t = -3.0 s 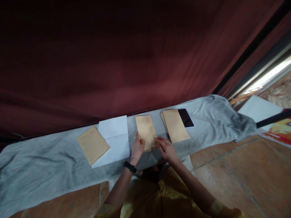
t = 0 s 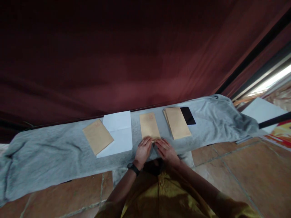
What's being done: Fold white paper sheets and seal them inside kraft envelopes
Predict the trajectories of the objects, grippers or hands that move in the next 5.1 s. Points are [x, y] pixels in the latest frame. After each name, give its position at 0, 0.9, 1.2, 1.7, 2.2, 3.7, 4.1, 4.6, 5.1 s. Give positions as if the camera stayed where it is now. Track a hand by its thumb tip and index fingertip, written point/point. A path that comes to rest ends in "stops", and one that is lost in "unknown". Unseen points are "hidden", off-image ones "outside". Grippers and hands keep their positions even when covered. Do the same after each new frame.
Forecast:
kraft envelope: [150, 128] [149, 128] [149, 128] [149, 128] [149, 128] [149, 128] [150, 128] [158, 117] [152, 128]
left hand: [150, 144]/[154, 139] [156, 145]/[156, 137] [158, 132]/[157, 125] [157, 130]/[155, 123] [158, 155]/[155, 141] [153, 151]/[155, 140] [146, 141]/[143, 134] [148, 134]/[146, 128] [147, 139]/[145, 131]
right hand: [158, 149]/[154, 143] [158, 152]/[155, 144] [158, 151]/[155, 143] [158, 151]/[155, 143] [159, 152]/[156, 143] [154, 150]/[151, 141] [152, 149]/[151, 140] [161, 132]/[158, 133] [156, 141]/[154, 145]

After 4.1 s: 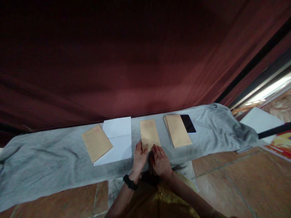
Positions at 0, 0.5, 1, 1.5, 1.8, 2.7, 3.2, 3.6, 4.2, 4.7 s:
kraft envelope: [150, 135] [159, 125] [152, 135] stops
left hand: [146, 148]/[143, 141] [149, 142]/[147, 136] [147, 147]/[145, 138] [154, 141]/[153, 132] [155, 134]/[153, 126] [156, 145]/[156, 136] [157, 169]/[156, 152] [158, 171]/[157, 152] [158, 171]/[157, 152] [157, 168]/[157, 153]
right hand: [152, 158]/[152, 148] [162, 140]/[158, 141] [157, 149]/[154, 154] [155, 158]/[153, 147] [155, 157]/[153, 147] [157, 157]/[154, 148] [156, 149]/[152, 144] [152, 137]/[150, 131] [161, 139]/[161, 138] [159, 141]/[159, 136]

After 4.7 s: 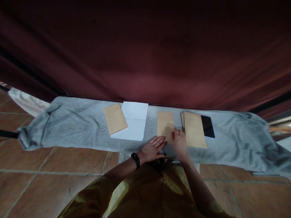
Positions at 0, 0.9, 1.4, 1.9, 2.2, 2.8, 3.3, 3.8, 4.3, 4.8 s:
left hand: [165, 157]/[167, 144] [165, 157]/[166, 143] [164, 158]/[165, 144] [164, 155]/[164, 142] [167, 142]/[166, 132] [173, 131]/[171, 121] [171, 132]/[168, 121] [170, 133]/[170, 125] [168, 138]/[170, 130] [165, 152]/[168, 140]
right hand: [172, 134]/[172, 129] [165, 127]/[168, 121] [164, 145]/[163, 136] [164, 151]/[164, 140] [164, 151]/[164, 140] [164, 150]/[164, 140] [164, 150]/[164, 140] [165, 150]/[166, 140] stops

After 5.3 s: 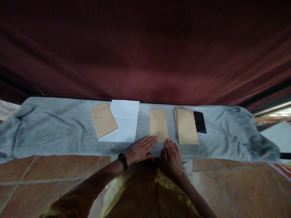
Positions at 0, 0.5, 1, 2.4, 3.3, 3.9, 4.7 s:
left hand: [154, 157]/[158, 142] [155, 155]/[157, 141] [165, 136]/[163, 125] [161, 137]/[162, 129] [154, 140]/[154, 131] [158, 138]/[156, 130] [153, 140]/[150, 128]
right hand: [165, 152]/[165, 142] [160, 151]/[159, 141] [160, 151]/[158, 142] [161, 152]/[158, 143] [160, 150]/[158, 142] [164, 141]/[162, 134] unknown

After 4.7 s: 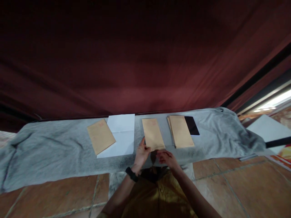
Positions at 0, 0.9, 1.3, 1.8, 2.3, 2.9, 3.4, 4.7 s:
left hand: [151, 148]/[147, 137] [161, 137]/[160, 128] [161, 135]/[160, 127] [155, 138]/[152, 129] [151, 155]/[156, 149] [150, 151]/[155, 147] [151, 151]/[154, 148] [161, 146]/[162, 137]

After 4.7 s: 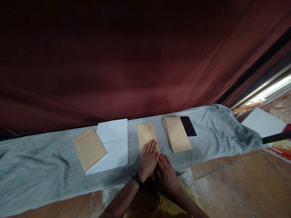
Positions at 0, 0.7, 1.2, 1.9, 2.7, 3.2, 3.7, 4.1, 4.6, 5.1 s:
left hand: [157, 152]/[158, 143] [157, 141]/[155, 132] [148, 144]/[145, 136] [161, 175]/[157, 159] [163, 170]/[160, 157] [158, 170]/[160, 158] [157, 170]/[158, 157] [157, 173]/[156, 157] [152, 170]/[148, 157] [158, 147]/[155, 137]
right hand: [159, 169]/[155, 158] [159, 169]/[155, 157] [155, 170]/[152, 158] [158, 161]/[154, 152] [150, 141]/[150, 133] [157, 167]/[154, 155] [158, 173]/[154, 160] [156, 173]/[155, 159] [158, 170]/[157, 157] [157, 170]/[156, 157]

